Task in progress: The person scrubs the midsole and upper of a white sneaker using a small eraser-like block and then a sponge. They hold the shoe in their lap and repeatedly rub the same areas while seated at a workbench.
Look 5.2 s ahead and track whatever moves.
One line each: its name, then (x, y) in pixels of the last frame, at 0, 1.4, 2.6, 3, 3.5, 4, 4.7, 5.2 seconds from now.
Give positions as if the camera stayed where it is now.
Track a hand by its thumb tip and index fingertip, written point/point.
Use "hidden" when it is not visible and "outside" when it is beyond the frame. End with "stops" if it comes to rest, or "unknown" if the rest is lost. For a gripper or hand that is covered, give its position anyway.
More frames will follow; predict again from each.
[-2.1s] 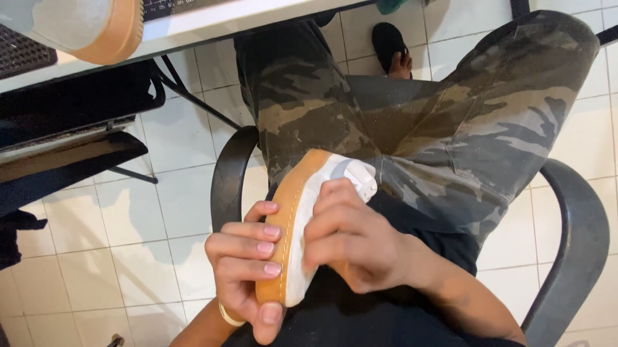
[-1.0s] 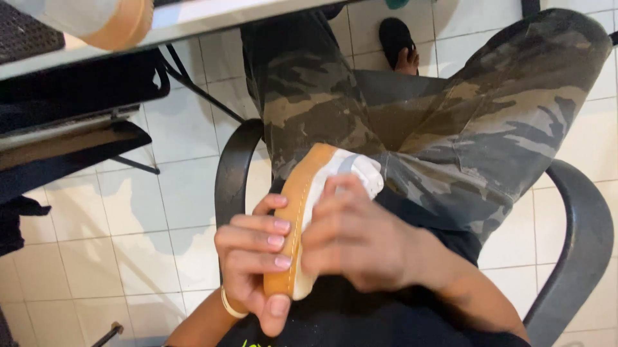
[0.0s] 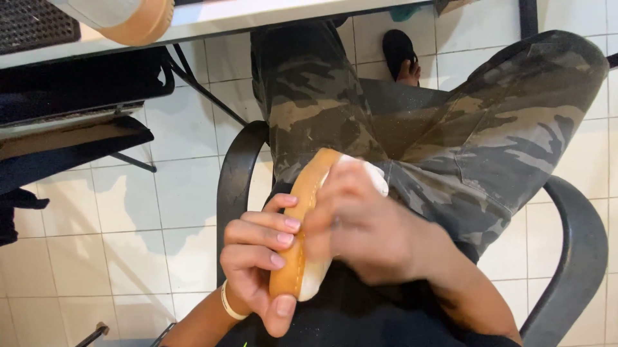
white sneaker with gum sole: (307, 214) (310, 210) (309, 207) (312, 207) (311, 208) (328, 206) (317, 223) (320, 225)
left hand: (285, 296)/(275, 262) (278, 267)/(286, 234) (274, 241)/(281, 207) (273, 239)/(279, 206) (277, 253)/(283, 218) (286, 303)/(284, 270) (281, 306)/(272, 282) (270, 299)/(270, 292)
right hand: (331, 239)/(309, 244) (329, 253)/(315, 250) (328, 250)/(322, 260) (325, 268)/(315, 272) (331, 249)/(319, 246) (351, 242)/(322, 248) (332, 226)/(317, 236) (348, 202)/(330, 217)

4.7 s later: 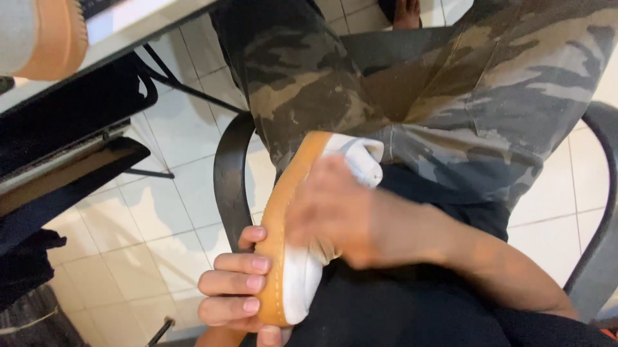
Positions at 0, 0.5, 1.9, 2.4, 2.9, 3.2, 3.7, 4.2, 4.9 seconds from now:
white sneaker with gum sole: (297, 231) (305, 230) (310, 229) (306, 224) (313, 225) (312, 222) (309, 216) (301, 225) (219, 239)
left hand: (265, 333)/(256, 305) (256, 325)/(260, 313) (269, 336)/(262, 308) (268, 336)/(261, 306) (273, 335)/(266, 309) (271, 330)/(266, 309) (264, 333)/(260, 307) (259, 335)/(253, 306) (120, 288)/(148, 234)
right hand: (308, 237)/(297, 248) (324, 206)/(309, 224) (332, 213)/(327, 206) (322, 202)/(316, 199) (336, 200)/(331, 205) (334, 199)/(331, 205) (321, 243)/(299, 243) (308, 243)/(340, 269) outside

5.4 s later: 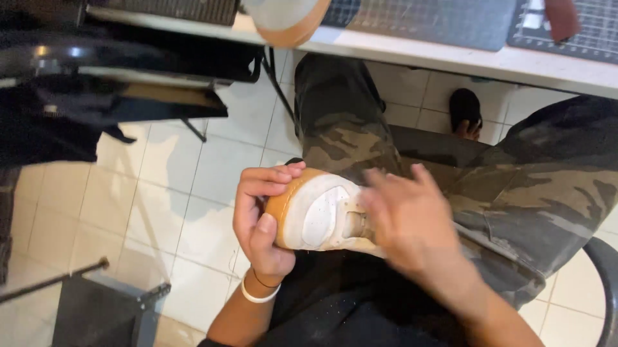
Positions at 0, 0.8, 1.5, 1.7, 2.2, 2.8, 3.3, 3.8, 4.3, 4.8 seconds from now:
white sneaker with gum sole: (323, 212) (369, 244) (365, 238) (364, 246) (377, 253) (350, 259) (338, 261) (320, 263) (324, 256) (351, 272)
small folded sandpaper piece: (561, 18) (561, 18) (432, 220) (424, 240) (414, 228) hidden hidden hidden hidden hidden
left hand: (268, 217)/(285, 195) (326, 259)/(328, 224) (346, 275)/(342, 229) (348, 282)/(345, 239) (358, 294)/(350, 248) (336, 286)/(326, 235) (310, 276)/(308, 231) (312, 272)/(310, 230) (319, 265)/(314, 224) (328, 268)/(316, 230)
right hand: (358, 204)/(351, 183) (607, 43)/outside (451, 180)/(426, 208) (419, 198)/(400, 205) (416, 229)/(388, 207) (355, 242)/(344, 235) (355, 243)/(342, 250) (349, 267)/(336, 277) (347, 264)/(341, 282) (359, 266)/(347, 272)

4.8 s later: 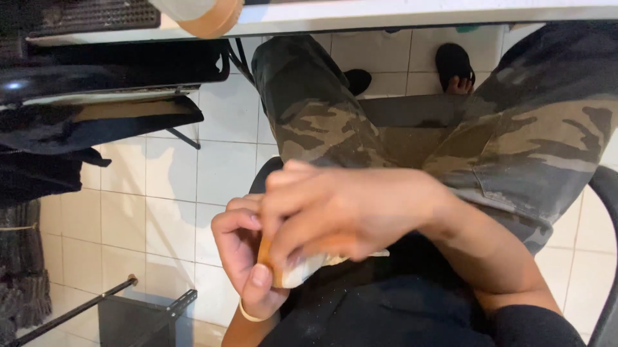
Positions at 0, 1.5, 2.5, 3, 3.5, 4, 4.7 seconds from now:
white sneaker with gum sole: (295, 262) (298, 230) (311, 222) (306, 257) (312, 246) (294, 239) (315, 253)
small folded sandpaper piece: hidden (405, 140) hidden hidden (379, 190) (397, 178) hidden
left hand: (265, 263)/(256, 224) (226, 263)/(240, 230) (250, 275)/(258, 241) (264, 282)/(271, 245) (262, 318)/(268, 289) (235, 310)/(240, 283) (286, 327)/(288, 291)
right hand: (290, 257)/(284, 263) (408, 134)/(404, 126) (275, 273)/(273, 278) (294, 244)/(291, 243) (386, 184)/(386, 177) (391, 194)/(401, 170) (331, 312)/(313, 302)

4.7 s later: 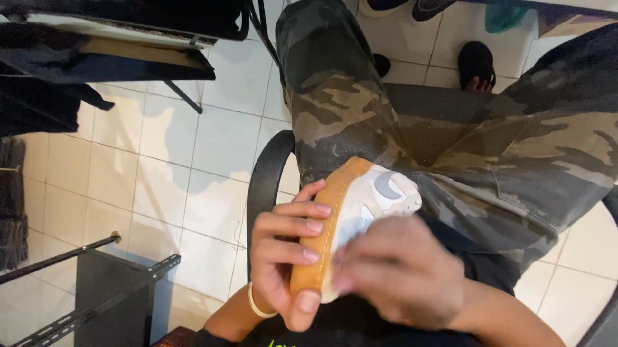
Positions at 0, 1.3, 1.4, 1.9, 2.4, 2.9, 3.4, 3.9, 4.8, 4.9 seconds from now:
white sneaker with gum sole: (346, 222) (346, 233) (344, 232) (346, 229) (348, 228) (346, 231) (343, 241) (352, 233) (360, 231) (361, 240)
small folded sandpaper piece: hidden (359, 292) (363, 266) hidden hidden hidden (354, 225) (360, 230) (369, 239) hidden
left hand: (308, 293)/(312, 258) (326, 307)/(334, 270) (325, 308)/(333, 271) (325, 305)/(333, 269) (327, 301)/(333, 267) (325, 303)/(332, 269) (324, 305)/(331, 271) (329, 301)/(334, 267) (333, 307)/(336, 272) (331, 308)/(334, 270)
right hand: (355, 285)/(334, 274) (363, 297)/(365, 290) (366, 293)/(368, 284) (371, 283)/(363, 272) (372, 272)/(363, 265) (374, 265)/(358, 260) (372, 249)/(359, 243) (370, 276)/(364, 269) (369, 273)/(385, 280) (362, 300)/(382, 309)

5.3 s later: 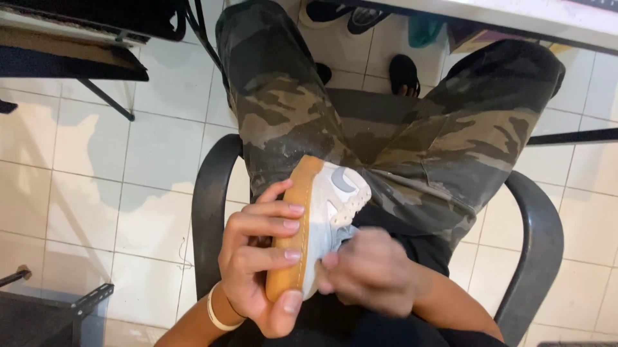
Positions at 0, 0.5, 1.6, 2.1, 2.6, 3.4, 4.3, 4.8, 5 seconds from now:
white sneaker with gum sole: (317, 224) (318, 216) (350, 213) (332, 227) (325, 220) (309, 194) (347, 203) (356, 168) (342, 176)
small folded sandpaper piece: hidden hidden (327, 231) (386, 180) (446, 127) hidden outside hidden hidden
tan sponge block: hidden hidden hidden hidden hidden hidden outside (428, 131) (378, 168)
left hand: (291, 288)/(291, 256) (288, 268)/(299, 234) (311, 251)/(315, 220) (295, 311)/(301, 278) (293, 312)/(288, 289) (261, 294)/(260, 268) (313, 235)/(307, 254) (326, 198)/(328, 211) (330, 158)/(338, 175)
right hand: (323, 264)/(323, 260) (327, 266)/(327, 258) (349, 246)/(339, 244) (346, 234)/(329, 239) (477, 131)/(453, 127) (416, 276)/(419, 249) outside (442, 146)/(422, 116) (382, 183)/(374, 165)

